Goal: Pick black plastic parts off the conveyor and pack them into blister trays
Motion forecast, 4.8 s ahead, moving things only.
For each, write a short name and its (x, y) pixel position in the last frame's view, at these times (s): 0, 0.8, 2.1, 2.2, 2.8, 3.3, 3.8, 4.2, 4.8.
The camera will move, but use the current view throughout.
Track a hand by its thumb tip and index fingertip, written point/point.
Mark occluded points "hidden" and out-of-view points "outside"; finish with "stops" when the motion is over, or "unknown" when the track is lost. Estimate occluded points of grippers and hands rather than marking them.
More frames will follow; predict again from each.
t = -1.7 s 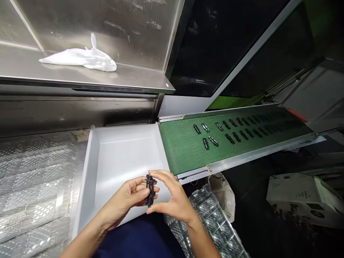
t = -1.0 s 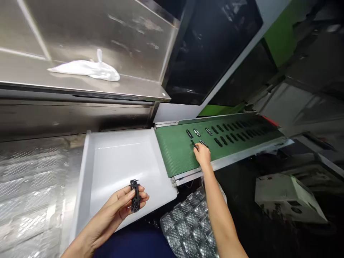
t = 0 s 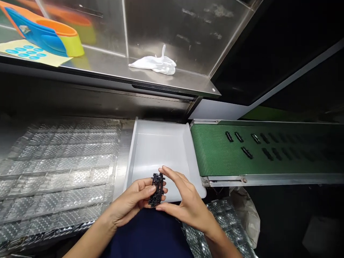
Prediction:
first stack of black plastic parts: (157, 190) (189, 176) (154, 190) (161, 188) (190, 174) (162, 172) (132, 195) (145, 185) (176, 168)
black plastic part: (229, 136) (229, 136) (229, 136) (229, 136) (229, 136) (178, 163) hidden hidden hidden
black plastic part: (239, 137) (239, 137) (239, 137) (239, 137) (239, 137) (239, 137) (239, 137) (239, 137) (231, 135)
left hand: (159, 187)/(165, 185) (193, 172)/(194, 170) (157, 184)/(161, 181) (163, 182)/(166, 179) (198, 174)/(197, 171) (171, 173)/(170, 167) (139, 193)/(145, 183) (152, 185)/(157, 177) (184, 165)/(184, 162)
right hand: (157, 208)/(163, 167) (245, 146)/(244, 144) (154, 214)/(170, 164) (160, 211)/(177, 162) (216, 144)/(216, 139) (187, 165)/(185, 154) (135, 224)/(139, 178) (148, 208)/(155, 165) (231, 128)/(231, 128)

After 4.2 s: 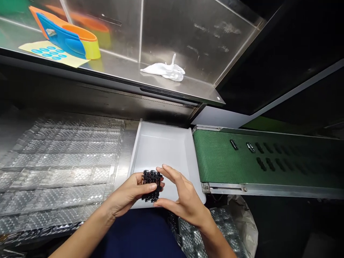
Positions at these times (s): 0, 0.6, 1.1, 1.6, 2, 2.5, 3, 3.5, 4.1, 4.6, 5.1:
first stack of black plastic parts: (152, 186) (182, 171) (149, 181) (134, 190) (154, 190) (187, 187) (194, 184) (194, 180) (167, 195) (143, 204) (139, 203)
black plastic part: (234, 144) (233, 142) (156, 191) (143, 185) (155, 191) hidden hidden hidden hidden hidden hidden
black plastic part: (261, 164) (261, 164) (261, 164) (261, 164) (261, 164) (261, 164) (261, 164) (259, 160) (180, 189) (158, 196) hidden
left hand: (159, 186)/(162, 178) (189, 169)/(188, 166) (160, 179)/(160, 172) (144, 182)/(145, 179) (161, 181)/(159, 179) (188, 185)/(188, 180) (201, 182)/(195, 177) (202, 180)/(195, 174) (179, 192)/(178, 189) (151, 198)/(152, 191) (147, 200)/(152, 189)
right hand: (154, 208)/(163, 166) (235, 136)/(234, 136) (159, 200)/(157, 185) (140, 201)/(140, 175) (153, 220)/(156, 173) (192, 217)/(190, 169) (198, 209)/(194, 169) (259, 154)/(260, 153) (182, 189)/(178, 182) (149, 228)/(152, 179) (142, 231)/(148, 174)

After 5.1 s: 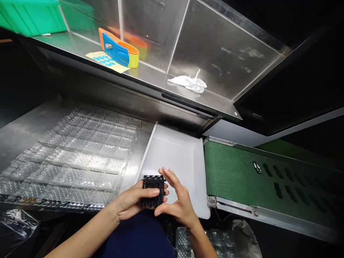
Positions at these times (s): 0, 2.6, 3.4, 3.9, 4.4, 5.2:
first stack of black plastic parts: (153, 192) (131, 121) stops
second stack of black plastic parts: (278, 191) (278, 191) (278, 191) (270, 179) (214, 183) (191, 181)
black plastic part: (257, 167) (257, 167) (257, 167) (257, 167) (257, 167) (251, 160)
right hand: (151, 219)/(163, 169) (134, 139)/(144, 126) (256, 179)/(261, 178) (265, 178)/(268, 177) (216, 179)/(206, 179) (251, 161)/(254, 161)

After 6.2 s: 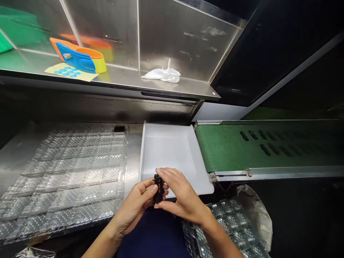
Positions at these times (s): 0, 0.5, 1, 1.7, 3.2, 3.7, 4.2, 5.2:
second stack of black plastic parts: (158, 188) (170, 191) (197, 175) (178, 168) hidden (178, 182) (153, 184) (204, 165)
black plastic part: (244, 135) (244, 135) (217, 149) (172, 170) hidden hidden hidden hidden
black plastic part: (265, 150) (265, 150) (265, 150) (265, 150) (260, 145) (183, 182) (165, 184) hidden
left hand: (159, 185)/(165, 178) (175, 187)/(180, 183) (200, 170)/(199, 171) (182, 167)/(183, 162) unknown
right hand: (155, 212)/(158, 171) (165, 216)/(170, 171) unknown

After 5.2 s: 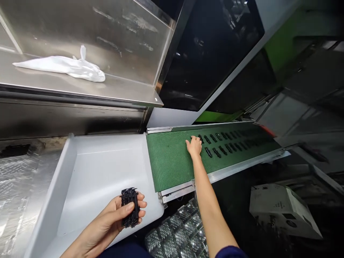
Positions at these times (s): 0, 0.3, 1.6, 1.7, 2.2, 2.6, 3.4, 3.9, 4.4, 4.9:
second stack of black plastic parts: (130, 207) (117, 206) outside outside (128, 225) (135, 216) outside outside (92, 234) (79, 227)
black plastic part: (193, 138) (184, 137) (70, 256) hidden hidden hidden hidden hidden hidden hidden
black plastic part: (209, 152) (209, 152) (209, 152) (209, 152) (209, 152) (206, 153) (70, 257) hidden hidden hidden
black plastic part: (201, 139) (201, 139) (201, 139) (201, 139) (201, 139) (201, 139) (201, 139) (201, 139) (194, 139) (137, 173)
left hand: (134, 203)/(139, 198) (125, 198)/(129, 192) outside outside/(74, 249) (136, 223)/(143, 211) (143, 212)/(148, 206) outside outside (102, 228)/(109, 213) (93, 215)/(101, 203)
right hand: (182, 137)/(181, 136) (181, 137)/(179, 136) outside outside (131, 251)/(138, 198) (204, 149)/(204, 149) outside/(31, 252) outside (182, 140)/(184, 137) (137, 170)/(135, 165)

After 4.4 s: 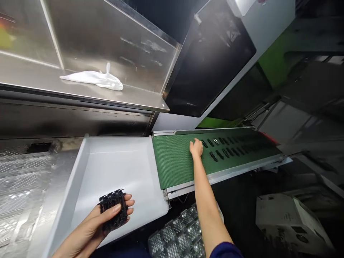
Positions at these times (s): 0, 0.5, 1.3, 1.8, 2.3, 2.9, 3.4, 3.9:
second stack of black plastic parts: (113, 210) (106, 202) outside outside (63, 241) outside outside hidden
black plastic part: (196, 141) (146, 169) (82, 234) (100, 220) hidden hidden hidden hidden
left hand: (122, 204)/(125, 197) (117, 192)/(120, 186) outside/(28, 254) outside/(65, 233) (74, 243)/(93, 220) (60, 257)/(77, 235) outside outside
right hand: (186, 140)/(187, 138) (148, 161)/(146, 159) outside outside/(52, 216) outside/(77, 208) outside/(30, 247) outside unknown

